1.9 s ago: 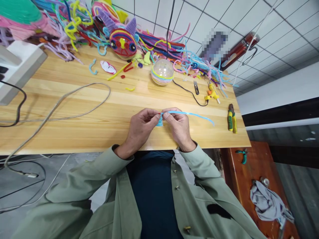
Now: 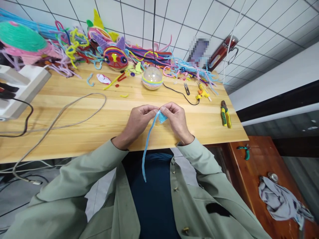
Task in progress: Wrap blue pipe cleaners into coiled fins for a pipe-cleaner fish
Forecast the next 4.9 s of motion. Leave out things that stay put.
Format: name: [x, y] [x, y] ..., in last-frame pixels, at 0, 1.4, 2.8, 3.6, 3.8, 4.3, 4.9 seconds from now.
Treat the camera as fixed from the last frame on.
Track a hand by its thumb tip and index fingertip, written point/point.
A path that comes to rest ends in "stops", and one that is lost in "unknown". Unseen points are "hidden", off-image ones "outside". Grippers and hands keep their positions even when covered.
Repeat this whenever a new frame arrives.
coiled blue pipe cleaner fin: [161, 117] [165, 120] [166, 115] [164, 113] [165, 112] [164, 114] [172, 108]
left hand: [162, 111]/[161, 113] [164, 113]/[161, 113] [170, 117]/[167, 118] [170, 106]/[162, 109] [170, 107]/[164, 109] [169, 108]/[162, 111] [163, 105]/[159, 116]
right hand: [159, 107]/[161, 111] [162, 109]/[162, 114] [166, 115]/[166, 110] [165, 109]/[164, 111] [165, 109]/[165, 112] [163, 109]/[163, 112] [175, 113]/[172, 112]

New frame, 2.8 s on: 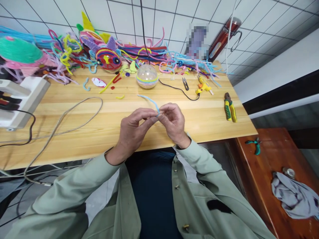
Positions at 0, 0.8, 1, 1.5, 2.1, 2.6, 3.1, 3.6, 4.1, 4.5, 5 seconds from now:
coiled blue pipe cleaner fin: [159, 115] [157, 113] [158, 112] [157, 114] [165, 107] [165, 110] [167, 105] [167, 106] [165, 105] stops
left hand: [161, 116]/[159, 118] [162, 105]/[156, 108] [162, 106]/[158, 109] [161, 107]/[156, 110] [155, 105]/[152, 116] [164, 119]/[159, 124] [166, 116]/[160, 121] [167, 115]/[162, 121] [163, 115]/[158, 118] [160, 114]/[157, 119] [162, 111]/[157, 117]
right hand: [157, 115]/[159, 110] [156, 109]/[158, 110] [157, 109]/[159, 111] [155, 109]/[157, 112] [169, 111]/[165, 111] [166, 115]/[162, 117] [173, 106]/[170, 104] [168, 107]/[170, 108] [174, 102]/[174, 106] [181, 108]/[185, 101] [224, 111]/[231, 111]

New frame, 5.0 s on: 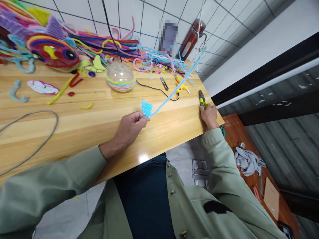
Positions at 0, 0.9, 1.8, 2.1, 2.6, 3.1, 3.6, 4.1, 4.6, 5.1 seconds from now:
coiled blue pipe cleaner fin: [147, 110] [136, 63] [134, 64] [135, 66] [138, 71] [137, 75] [142, 82] [142, 93] [137, 104] [134, 102]
yellow and green pliers: [203, 101] [168, 90] [154, 90] [154, 92] [155, 96] [157, 97] [160, 102] [183, 99] [203, 98] [195, 94]
left hand: [146, 119]/[141, 126] [143, 79]/[139, 90] [142, 86]/[138, 96] [143, 87]/[139, 98] [146, 90]/[141, 100] [148, 95]/[144, 103] [152, 102]/[148, 108] [146, 104]/[142, 110] [140, 113]/[137, 117] [139, 111]/[134, 116]
right hand: [198, 106]/[204, 105] [163, 105]/[158, 105] [159, 101]/[162, 79] [159, 101]/[159, 84] [158, 103]/[155, 98] [159, 103]/[159, 89] [165, 109]/[161, 95] [183, 106]/[180, 102] [205, 100]/[204, 99] [152, 104]/[151, 96]

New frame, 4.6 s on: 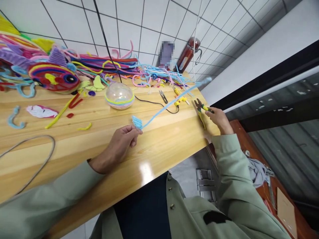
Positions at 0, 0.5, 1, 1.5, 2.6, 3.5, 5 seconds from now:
coiled blue pipe cleaner fin: [138, 123] [135, 121] [135, 121] [138, 125] [145, 124] [145, 123] [143, 128]
yellow and green pliers: [203, 110] [196, 112] stops
blue pipe cleaner offcut: hidden hidden hidden [117, 92] [169, 93] stops
left hand: [140, 132]/[138, 136] [140, 130]/[135, 136] [138, 129]/[134, 135] [142, 134]/[136, 140] [139, 130]/[138, 133] [138, 125]/[137, 128] [142, 126]/[138, 130]
right hand: [206, 112]/[205, 111] [153, 124]/[151, 114] [137, 122]/[142, 125] [132, 128]/[143, 129] [140, 125]/[142, 123] [138, 124]/[141, 122] [138, 123]/[145, 125]

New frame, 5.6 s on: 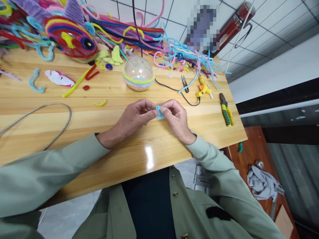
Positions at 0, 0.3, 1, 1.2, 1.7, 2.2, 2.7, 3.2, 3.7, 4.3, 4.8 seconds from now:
coiled blue pipe cleaner fin: [159, 113] [158, 117] [155, 120] stops
yellow and green pliers: [226, 110] [226, 110] [224, 104] [225, 106] [237, 106] [166, 113] [166, 113] [164, 113] [164, 113] [169, 110] [165, 115]
left hand: [160, 112]/[155, 113] [161, 112]/[154, 115] [151, 125]/[156, 119] [152, 135]/[157, 125] [153, 134]/[156, 124] stops
right hand: [159, 107]/[162, 111] [154, 111]/[158, 111] [214, 103]/[219, 102] [218, 110]/[228, 108] [229, 116]/[232, 102] [174, 124]/[171, 107] [175, 124]/[171, 107] [173, 124]/[168, 107] [172, 123]/[166, 108] [174, 121]/[170, 106] [172, 124]/[168, 109]

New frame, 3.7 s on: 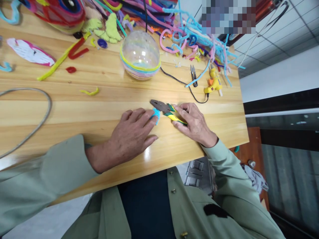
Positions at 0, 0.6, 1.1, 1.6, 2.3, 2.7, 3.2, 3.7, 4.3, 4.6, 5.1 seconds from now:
coiled blue pipe cleaner fin: [157, 116] [157, 114] [156, 115] [156, 116] [154, 109] [160, 98] [157, 103] [160, 96] [162, 93] [162, 92] [163, 91]
yellow and green pliers: [168, 111] [175, 108] [169, 113] [172, 113] [231, 105] [245, 116] stops
left hand: [152, 132]/[157, 121] [152, 132]/[156, 119] [152, 132]/[157, 119] [152, 131]/[156, 119] [148, 110]/[145, 115] [156, 95]/[148, 109] [154, 97]/[153, 108] [161, 100]/[156, 97] [154, 102]/[149, 103] [154, 99]/[148, 104] [159, 98]/[149, 98]
right hand: [174, 121]/[171, 104] [178, 119]/[176, 102] [175, 122]/[173, 105] [177, 122]/[174, 106] [226, 110]/[231, 108] [181, 102]/[174, 93] [162, 92]/[161, 99] [164, 94]/[162, 96] [159, 100]/[162, 102] [159, 100]/[161, 100] [160, 98]/[161, 98]

